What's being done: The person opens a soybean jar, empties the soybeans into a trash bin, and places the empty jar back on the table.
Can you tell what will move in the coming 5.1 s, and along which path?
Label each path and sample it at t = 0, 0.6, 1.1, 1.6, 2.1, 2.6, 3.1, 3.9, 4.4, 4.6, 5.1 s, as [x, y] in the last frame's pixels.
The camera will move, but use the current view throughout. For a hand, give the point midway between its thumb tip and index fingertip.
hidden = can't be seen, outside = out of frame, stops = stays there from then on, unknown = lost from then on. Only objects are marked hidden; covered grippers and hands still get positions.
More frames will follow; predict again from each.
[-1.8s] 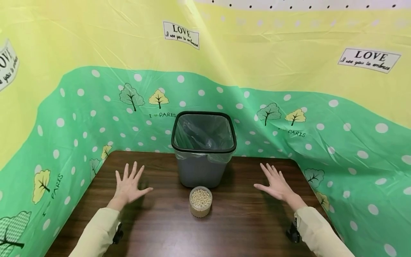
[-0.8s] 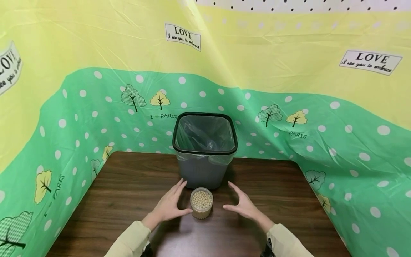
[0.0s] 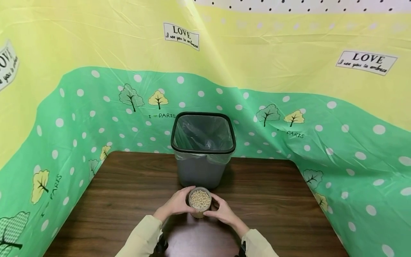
clear plastic jar: [200, 204] [199, 205] [199, 196] [203, 191] [204, 189] [204, 190] [204, 191] [205, 188] [209, 184] [207, 191] [208, 190]
round clear plastic lid: [200, 198] [198, 199] [196, 191] [198, 184] [199, 181] [199, 182] [200, 182] [202, 179] [205, 175] [205, 181] [205, 180]
soybeans: [200, 201] [199, 202] [199, 195] [203, 190] [204, 188] [204, 188] [204, 190] [205, 186] [208, 182] [207, 191] [208, 190]
left hand: [203, 200] [201, 201] [199, 194] [200, 187] [201, 183] [202, 183] [200, 183] [200, 181] [203, 178] stops
right hand: [211, 203] [208, 203] [207, 194] [208, 185] [209, 182] [209, 183] [210, 184] [212, 182] [215, 179] [214, 183] [214, 182]

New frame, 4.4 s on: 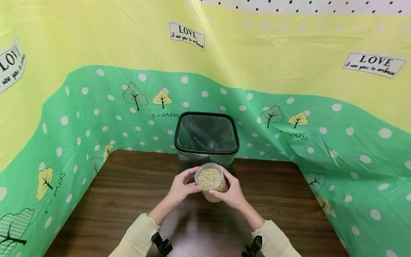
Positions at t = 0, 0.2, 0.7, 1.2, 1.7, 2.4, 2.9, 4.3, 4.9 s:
clear plastic jar: [212, 185] [210, 192] [211, 191] [209, 191] [210, 193] [210, 188] [210, 188] [208, 193] [208, 192]
round clear plastic lid: [209, 176] [208, 181] [208, 180] [207, 182] [207, 183] [207, 179] [207, 179] [205, 183] [200, 176]
soybeans: [211, 183] [210, 191] [211, 190] [209, 189] [210, 192] [209, 186] [209, 186] [208, 191] [207, 190]
right hand: [219, 180] [217, 183] [217, 183] [217, 184] [217, 185] [217, 183] [218, 183] [214, 186] [213, 184]

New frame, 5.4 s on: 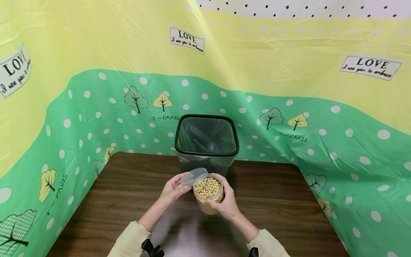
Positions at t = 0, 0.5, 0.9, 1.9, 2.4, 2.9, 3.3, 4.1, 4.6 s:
clear plastic jar: [208, 194] [216, 191] [221, 190] [225, 195] [226, 195] [230, 191] [236, 180] [242, 149] [245, 129]
round clear plastic lid: [194, 176] [175, 180] [162, 189] [163, 208] [160, 210] stops
soybeans: [208, 191] [215, 189] [220, 188] [225, 192] [226, 193] [230, 189] [235, 178] [241, 147] [243, 126]
left hand: [196, 181] [176, 183] [163, 192] [164, 211] [161, 215] [156, 208] [170, 165] [188, 144] [190, 143]
right hand: [215, 188] [222, 186] [228, 185] [233, 189] [234, 190] [238, 186] [243, 175] [249, 142] [251, 121]

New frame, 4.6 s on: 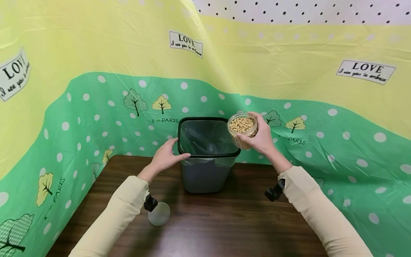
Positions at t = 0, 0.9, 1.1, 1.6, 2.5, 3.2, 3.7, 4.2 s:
clear plastic jar: [243, 131] [237, 120] [236, 121] [232, 121] [228, 119] [226, 116] stops
soybeans: [242, 128] [233, 120] [231, 123] [228, 124] [223, 127] stops
right hand: [250, 123] [241, 120] [240, 122] [236, 122] [232, 123] stops

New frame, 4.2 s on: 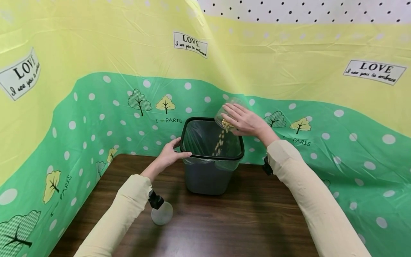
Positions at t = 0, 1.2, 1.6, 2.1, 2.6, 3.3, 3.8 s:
clear plastic jar: [230, 116] [234, 120] [228, 115] [239, 124] [265, 139] [278, 180] [266, 201]
right hand: [233, 123] [235, 126] [231, 123] [244, 127] [270, 140] [286, 181] [275, 199]

